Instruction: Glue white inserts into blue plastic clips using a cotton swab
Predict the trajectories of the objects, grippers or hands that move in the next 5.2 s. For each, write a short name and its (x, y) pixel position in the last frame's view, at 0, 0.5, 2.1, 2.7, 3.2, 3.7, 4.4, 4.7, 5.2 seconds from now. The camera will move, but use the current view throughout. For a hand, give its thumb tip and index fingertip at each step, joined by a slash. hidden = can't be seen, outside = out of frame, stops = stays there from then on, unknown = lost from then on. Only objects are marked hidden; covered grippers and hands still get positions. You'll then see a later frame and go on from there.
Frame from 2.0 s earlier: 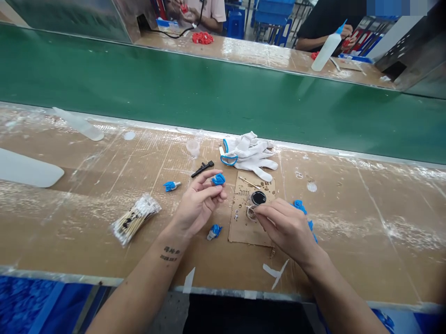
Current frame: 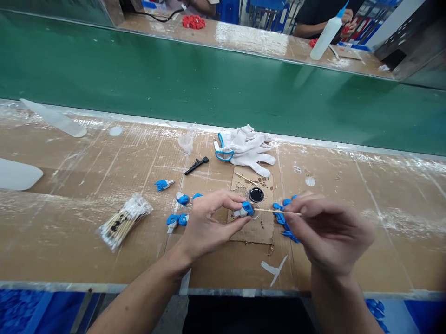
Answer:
wooden cotton swab: (273, 212) (258, 214) (258, 214) (258, 214) (258, 214) (258, 214) (258, 212) (277, 210) (267, 211)
blue clip with white insert: (245, 210) (238, 203) (297, 284) (306, 303) hidden hidden hidden hidden hidden
blue clip with white insert: (197, 197) (197, 197) (197, 197) (197, 197) (197, 198) (224, 197) (233, 202) (243, 212) (245, 216)
left hand: (249, 215)/(241, 215) (241, 212)/(235, 206) (295, 293)/(309, 296) (294, 307)/(315, 315) (198, 202)/(201, 192) (224, 205)/(226, 185) (234, 208)/(234, 197) (244, 217)/(243, 208) (246, 222)/(246, 210)
right hand: (289, 212)/(304, 221) (300, 214)/(300, 210) (300, 297)/(295, 252) outside/(292, 282) unknown

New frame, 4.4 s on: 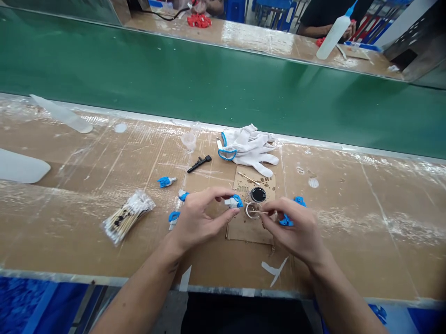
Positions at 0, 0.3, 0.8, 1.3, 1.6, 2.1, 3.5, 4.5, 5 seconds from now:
wooden cotton swab: (259, 212) (280, 210) (268, 211) (268, 214) (267, 215) (257, 215) stops
blue clip with white insert: (235, 201) (244, 210) (246, 214) (247, 215) (239, 209) (234, 206) (288, 265) (322, 291) hidden
left hand: (236, 207)/(236, 195) (246, 217)/(245, 207) (248, 221)/(248, 209) (247, 221)/(248, 210) (239, 216)/(240, 205) (232, 213)/(235, 201) (291, 276)/(293, 265) outside/(326, 296) (177, 202)/(191, 195)
right hand: (265, 211)/(264, 214) (290, 208)/(307, 212) (275, 210)/(285, 217) (275, 216)/(283, 222) (280, 217)/(281, 223) (317, 199)/(308, 194) (284, 266)/(291, 261) (325, 304)/(313, 271) unknown

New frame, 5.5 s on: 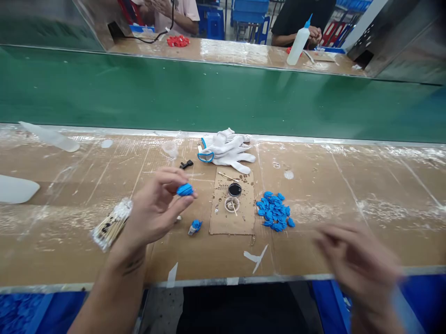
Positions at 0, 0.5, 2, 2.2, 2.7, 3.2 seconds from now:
wooden cotton swab: (233, 207) (234, 205) (227, 196) (227, 197) (235, 206) (235, 209)
blue clip with white insert: (185, 190) (203, 190) (216, 201) (217, 201) (212, 198) (211, 195)
left hand: (190, 197)/(184, 189) (208, 198)/(206, 189) (223, 208)/(217, 202) (222, 208)/(217, 203) (217, 206)/(211, 200) (213, 204)/(208, 196)

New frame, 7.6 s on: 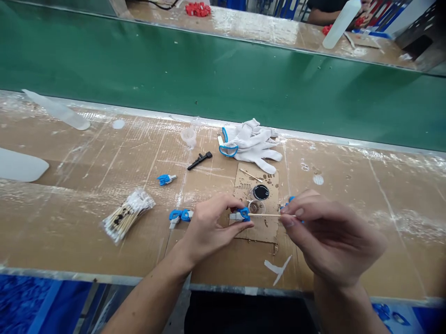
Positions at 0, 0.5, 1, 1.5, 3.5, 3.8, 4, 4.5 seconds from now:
wooden cotton swab: (269, 215) (260, 215) (259, 212) (263, 214) (263, 214) (263, 214) (263, 214) (256, 209)
blue clip with white insert: (242, 214) (242, 216) (231, 203) (237, 202) hidden hidden hidden hidden
blue clip with white insert: (187, 215) (187, 215) hidden hidden (194, 217) (219, 203) (224, 191) (223, 195)
left hand: (254, 224)/(245, 211) (254, 224)/(245, 213) (240, 211)/(236, 200) (240, 209)/(241, 197) (191, 218)/(202, 211) (225, 208)/(212, 193) (230, 197)/(224, 180) (235, 202)/(227, 183)
right hand: (284, 214)/(293, 220) (269, 218)/(270, 226) (269, 222)/(266, 226) (293, 197)/(291, 200) unknown

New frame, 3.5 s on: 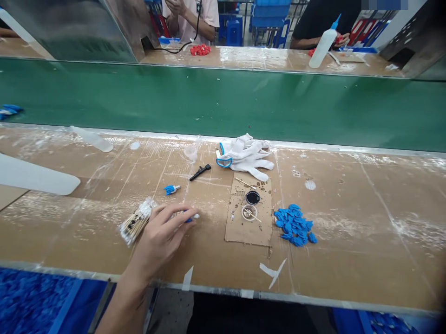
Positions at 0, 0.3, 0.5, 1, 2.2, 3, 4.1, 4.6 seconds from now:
blue clip with white insert: (192, 218) (209, 203) (213, 193) (215, 198) (231, 210) (231, 209) (259, 240) (259, 239)
left hand: (191, 221)/(200, 215) (218, 210)/(207, 197) (221, 200)/(217, 186) (227, 206)/(221, 189) (235, 217)/(238, 209) (229, 215)/(232, 206) (261, 253)/(266, 239) (263, 255)/(268, 237)

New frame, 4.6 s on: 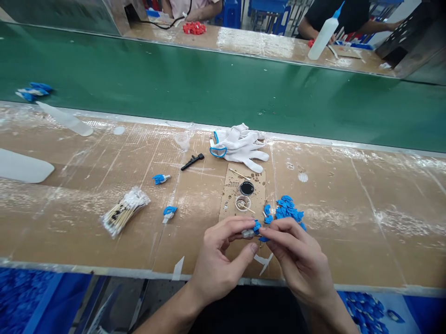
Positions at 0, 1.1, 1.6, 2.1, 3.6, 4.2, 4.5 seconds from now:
wooden cotton swab: (247, 208) (247, 208) (247, 208) (247, 208) (238, 207) (246, 206) (246, 206)
blue clip with white insert: (253, 229) (265, 260) hidden hidden hidden hidden hidden
blue clip with white insert: (169, 213) (169, 213) (170, 212) (206, 206) (224, 209) stops
left hand: (256, 245)/(262, 227) (263, 272)/(262, 266) (174, 215)/(175, 205) (211, 210)/(209, 200) (229, 215)/(228, 203) (224, 214)/(222, 203) (225, 214)/(223, 204)

